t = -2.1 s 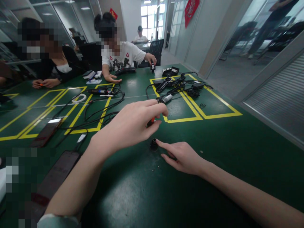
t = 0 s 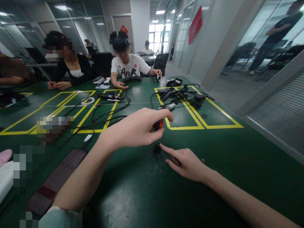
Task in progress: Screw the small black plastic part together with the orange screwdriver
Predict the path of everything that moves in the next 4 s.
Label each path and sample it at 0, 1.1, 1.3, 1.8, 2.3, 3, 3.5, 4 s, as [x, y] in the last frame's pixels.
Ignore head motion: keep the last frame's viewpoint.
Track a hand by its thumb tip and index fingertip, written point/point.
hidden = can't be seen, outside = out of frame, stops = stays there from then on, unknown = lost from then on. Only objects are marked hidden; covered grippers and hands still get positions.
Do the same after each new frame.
orange and black screwdriver: [161, 125] [155, 128] [156, 129] [158, 130] [150, 131] [141, 133] [147, 151] [154, 148]
black plastic part with stem: [158, 151] [158, 151] [159, 151] [158, 152] [159, 151] [160, 150] [167, 155] [169, 164]
left hand: [162, 129]/[171, 126] [159, 125]/[169, 126] [163, 126]/[169, 126] [163, 128]/[170, 127] [160, 124]/[171, 125] [149, 122]/[157, 122] [155, 152]/[158, 143] [162, 155]/[165, 151]
right hand: [168, 160]/[156, 146] [168, 160]/[157, 146] [168, 161]/[158, 146] [168, 161]/[158, 147] [168, 161]/[157, 147] [158, 153]/[157, 150] [166, 151]/[164, 155] [166, 157]/[164, 164]

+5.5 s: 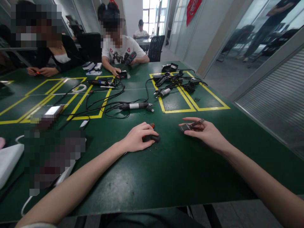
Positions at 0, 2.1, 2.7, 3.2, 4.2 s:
black plastic part with stem: [189, 126] [245, 131] stops
small round black plastic cap: [156, 138] [156, 138] [156, 138] [186, 139] [246, 142]
left hand: [154, 141]/[158, 137] [145, 131]/[155, 128] stops
right hand: [182, 131]/[181, 121] [241, 131]/[249, 119] [155, 151]/[150, 144] [151, 144]/[152, 145] [235, 140]/[236, 140]

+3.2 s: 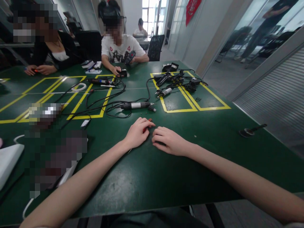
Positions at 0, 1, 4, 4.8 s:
small round black plastic cap: [188, 139] [247, 141] hidden hidden
right hand: [154, 144]/[154, 145] [236, 140]/[237, 140] [244, 128]/[258, 127] [229, 133]/[222, 132]

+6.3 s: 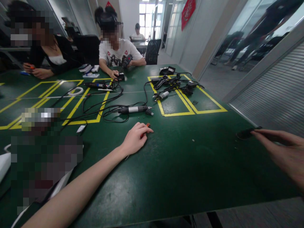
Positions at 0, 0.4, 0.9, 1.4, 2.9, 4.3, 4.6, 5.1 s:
right hand: [254, 132]/[252, 133] [252, 128]/[251, 129] [248, 129]/[249, 133] [245, 133]/[248, 136] [246, 136]/[247, 136] [242, 130]/[246, 128] [242, 131]/[246, 127] [242, 136]/[259, 142]

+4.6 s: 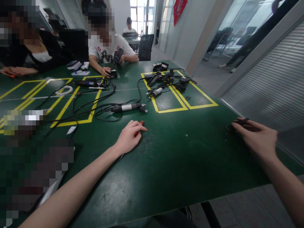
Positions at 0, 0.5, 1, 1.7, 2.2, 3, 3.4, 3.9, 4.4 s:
right hand: [230, 124]/[234, 119] [231, 128]/[246, 133] [225, 135]/[226, 135] [240, 132]/[239, 130] unknown

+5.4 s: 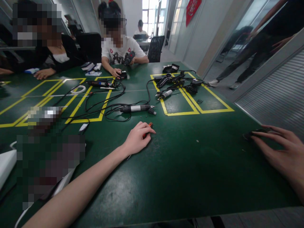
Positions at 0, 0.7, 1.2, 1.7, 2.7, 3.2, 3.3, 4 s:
right hand: [251, 137]/[251, 135] [246, 133]/[259, 135] [247, 137]/[260, 137] unknown

